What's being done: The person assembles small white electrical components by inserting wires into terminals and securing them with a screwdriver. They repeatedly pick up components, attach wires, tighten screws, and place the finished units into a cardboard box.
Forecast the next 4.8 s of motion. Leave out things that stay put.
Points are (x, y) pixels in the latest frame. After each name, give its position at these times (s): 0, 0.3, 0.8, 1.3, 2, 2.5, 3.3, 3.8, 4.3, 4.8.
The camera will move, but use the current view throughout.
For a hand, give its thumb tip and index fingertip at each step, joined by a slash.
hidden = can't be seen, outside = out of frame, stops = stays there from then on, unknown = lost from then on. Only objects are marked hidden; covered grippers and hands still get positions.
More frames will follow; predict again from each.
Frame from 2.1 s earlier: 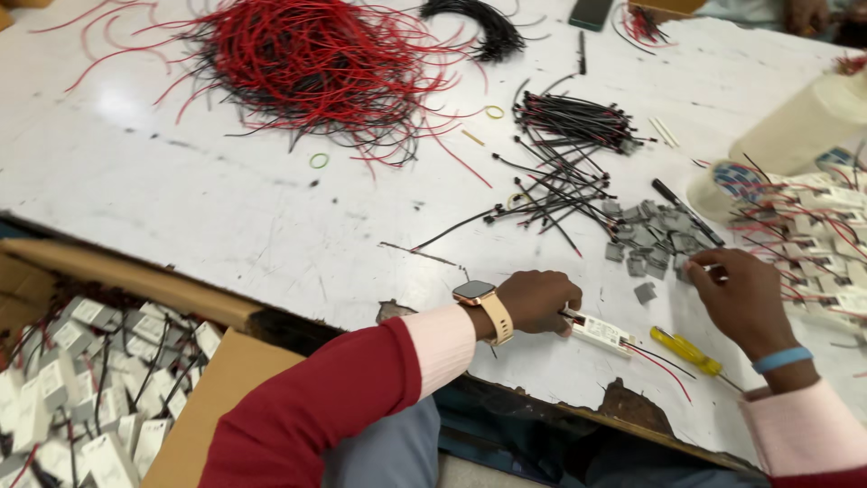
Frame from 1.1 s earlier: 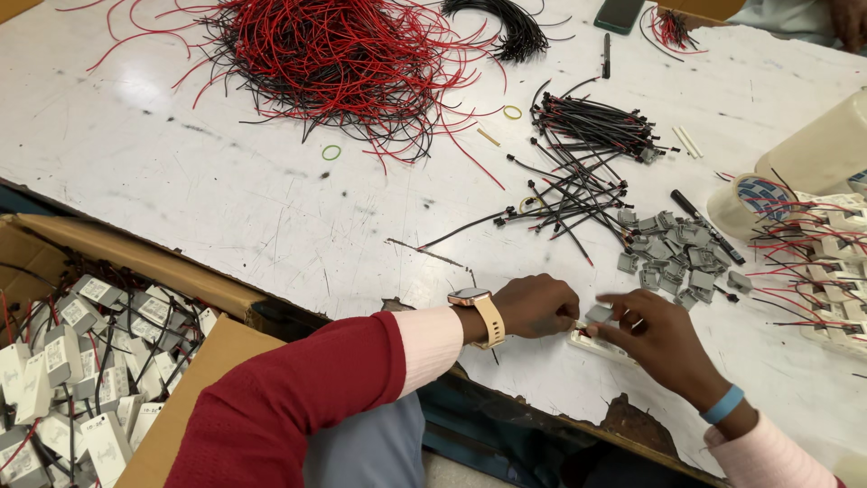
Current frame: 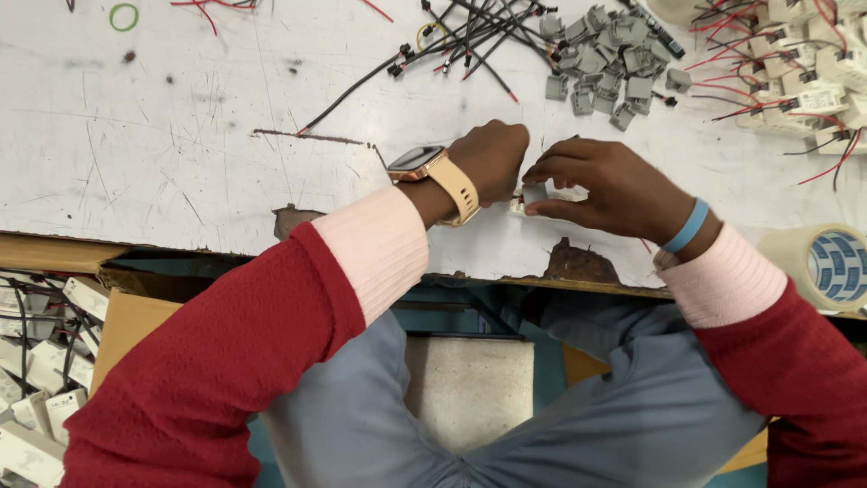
white rectangular component with wires: (539, 205) (539, 191) (533, 190) (543, 183) (526, 203) (511, 199) (557, 150) (560, 154) (571, 147) (591, 144)
small gray plastic cap: (534, 194) (519, 187) (523, 183) (526, 174) hidden hidden (523, 156) (523, 153) (540, 152) (556, 146)
open cardboard box of white components: (61, 359) (61, 359) (61, 359) (61, 359) outside (63, 332) stops
left hand: (506, 184)/(506, 166) (499, 188)/(495, 184) (500, 169)/(497, 163) (228, 267)/(193, 212) (203, 359)/(177, 329) (486, 199)/(472, 181) (545, 180)/(530, 141) (556, 169)/(562, 121) (551, 154)/(562, 106) (557, 156)/(570, 80)
right hand: (534, 216)/(531, 183) (516, 212)/(513, 179) (513, 201)/(519, 168) (514, 198)/(528, 159) (508, 219)/(513, 202) (505, 220)/(492, 198) (541, 184)/(556, 122) (534, 175)/(555, 133) (537, 162)/(571, 123) (544, 168)/(593, 128)

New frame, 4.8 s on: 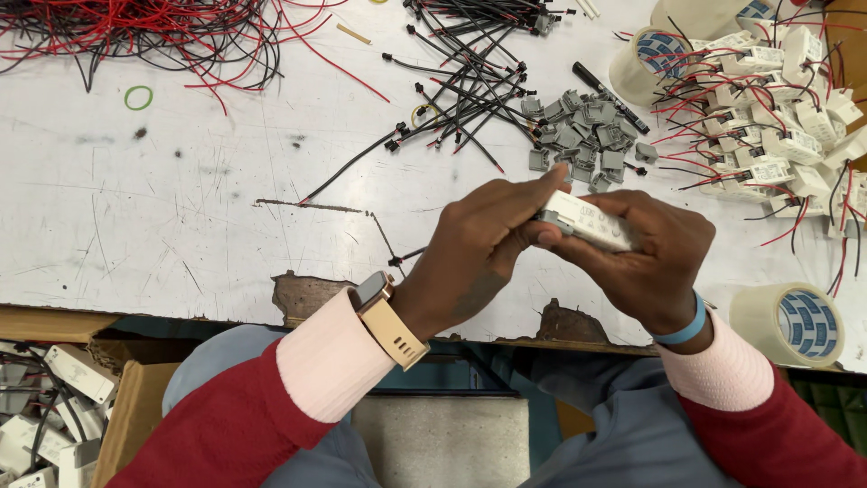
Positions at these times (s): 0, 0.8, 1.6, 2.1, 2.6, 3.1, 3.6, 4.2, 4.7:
white rectangular component with wires: (587, 221) (574, 223) (565, 241) (561, 244) (557, 281) (526, 232) (462, 237) (483, 243) (478, 241)
small gray plastic cap: (554, 221) (547, 220) (576, 244) (581, 240) (564, 289) (531, 195) (452, 198) hidden hidden
small gray plastic cap: hidden hidden hidden hidden hidden hidden (560, 217) (516, 226) (503, 237)
left hand: (557, 233)/(568, 168) (555, 212)/(546, 193) (641, 287)/(591, 181) (617, 252)/(588, 199) (621, 303)/(608, 243) (549, 223)/(538, 192) (461, 205)/(429, 200) (481, 271)/(467, 235) (484, 265)/(474, 231)
right hand: (542, 239)/(586, 203) (539, 239)/(556, 210) (569, 247)/(550, 223) (574, 241)/(557, 225) (587, 272)/(561, 256) (560, 181)/(541, 175) (553, 232)/(560, 206) (515, 245)/(519, 216) (499, 260)/(496, 223)

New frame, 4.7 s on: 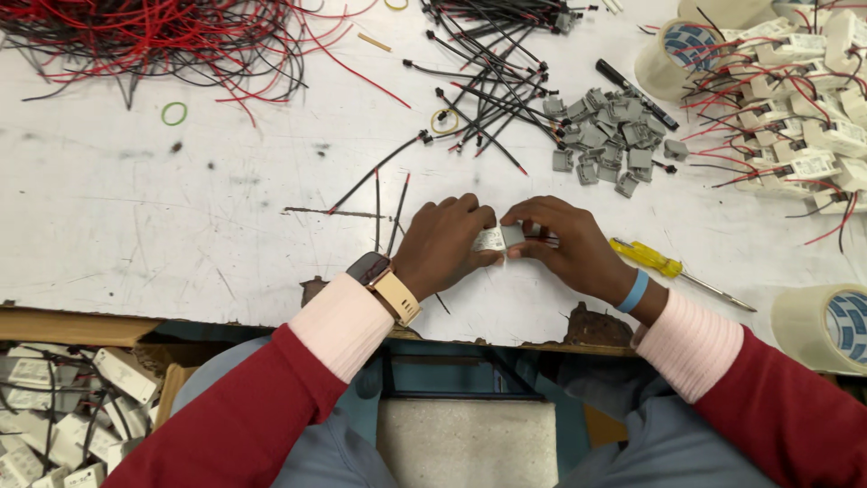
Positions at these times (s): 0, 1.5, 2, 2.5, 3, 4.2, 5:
white rectangular component with wires: (489, 240) (500, 240) (499, 234) (529, 200) (541, 208) (578, 215) (562, 227)
small gray plastic cap: (513, 235) hidden hidden (548, 203) (562, 213) (602, 218) (585, 227)
left hand: (495, 263)/(486, 231) (514, 261)/(504, 225) (526, 242)/(512, 236) (564, 228)/(522, 199) (557, 236)/(532, 200) (581, 252)/(582, 189) (573, 248)/(540, 217)
right hand: (510, 257)/(506, 222) (517, 264)/(520, 224) (522, 257)/(520, 228) (553, 220)/(538, 182) (569, 225)/(554, 177) (609, 222)/(601, 180) (589, 224)/(584, 191)

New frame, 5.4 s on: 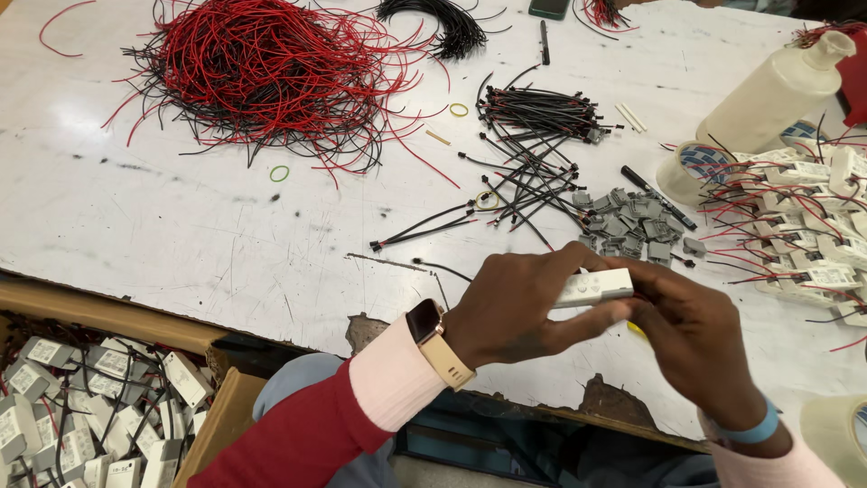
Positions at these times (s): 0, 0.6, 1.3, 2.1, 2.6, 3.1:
white rectangular component with wires: (591, 287) (589, 302) (583, 307) (588, 279) (589, 295) (602, 305)
small gray plastic cap: (616, 293) (605, 308) (596, 318) (610, 281) (597, 304) (618, 317)
left hand: (617, 320)/(592, 269) (621, 349)/(580, 279) (611, 349)/(606, 302) (609, 288)/(604, 231) (640, 333)/(618, 264) (651, 363)/(629, 236)
right hand: (624, 304)/(611, 264) (609, 315)/(609, 279) (651, 353)/(653, 321) (604, 284)/(592, 268) (632, 321)/(609, 283) (609, 326)/(613, 281)

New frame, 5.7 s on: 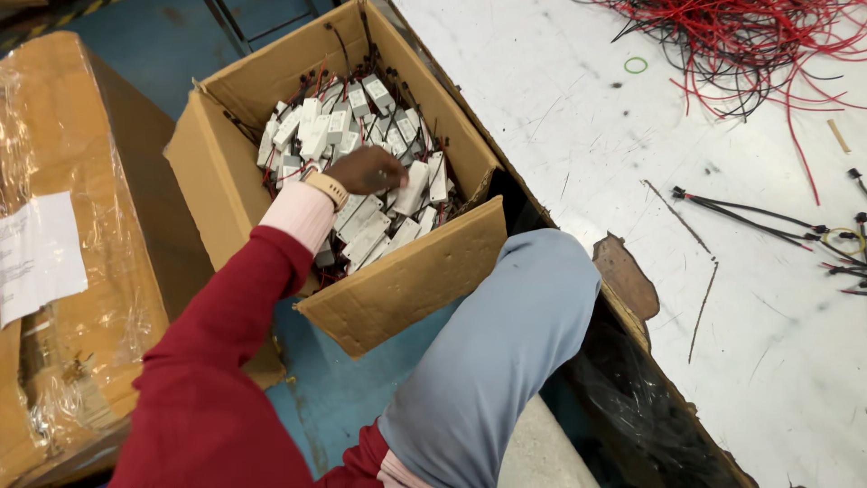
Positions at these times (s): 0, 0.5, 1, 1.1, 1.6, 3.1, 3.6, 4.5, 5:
short black cable with connector: (742, 220) (742, 220) (726, 214) (700, 214) (789, 264) (792, 228) stops
left hand: (407, 190)/(408, 185) (635, 179)/(638, 163) (798, 285)/(820, 280) (787, 261)/(808, 259) (769, 257)/(761, 250) outside outside outside (864, 458)/(866, 433)

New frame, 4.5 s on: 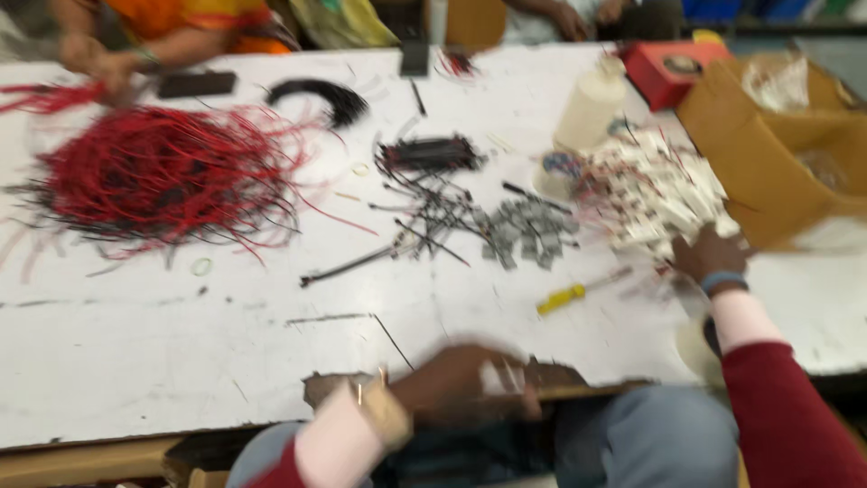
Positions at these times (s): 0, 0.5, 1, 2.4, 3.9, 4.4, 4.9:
yellow-handled screwdriver: (578, 290) (578, 290) (578, 290) (578, 290) (592, 313) (634, 181) (545, 258)
white rectangular component with wires: hidden (738, 225) (471, 310) (480, 335) (496, 321) (493, 315) (490, 330)
white component with gray cap: (684, 278) (668, 308) stops
short black cable with connector: (349, 266) (349, 266) (349, 266) (387, 267) (459, 327) (403, 335) (436, 323)
left hand: (517, 391)/(521, 361) (492, 342)/(484, 323) (448, 307)/(447, 303) (410, 268)/(405, 260) (478, 326)/(472, 325) (482, 339)/(477, 311) (456, 320)/(457, 319)
right hand: (672, 242)/(705, 229) (725, 226)/(722, 220) (492, 308)/(480, 304) (498, 294)/(497, 280) (583, 297)/(609, 313) (626, 186)/(642, 171) (580, 209)/(567, 252)

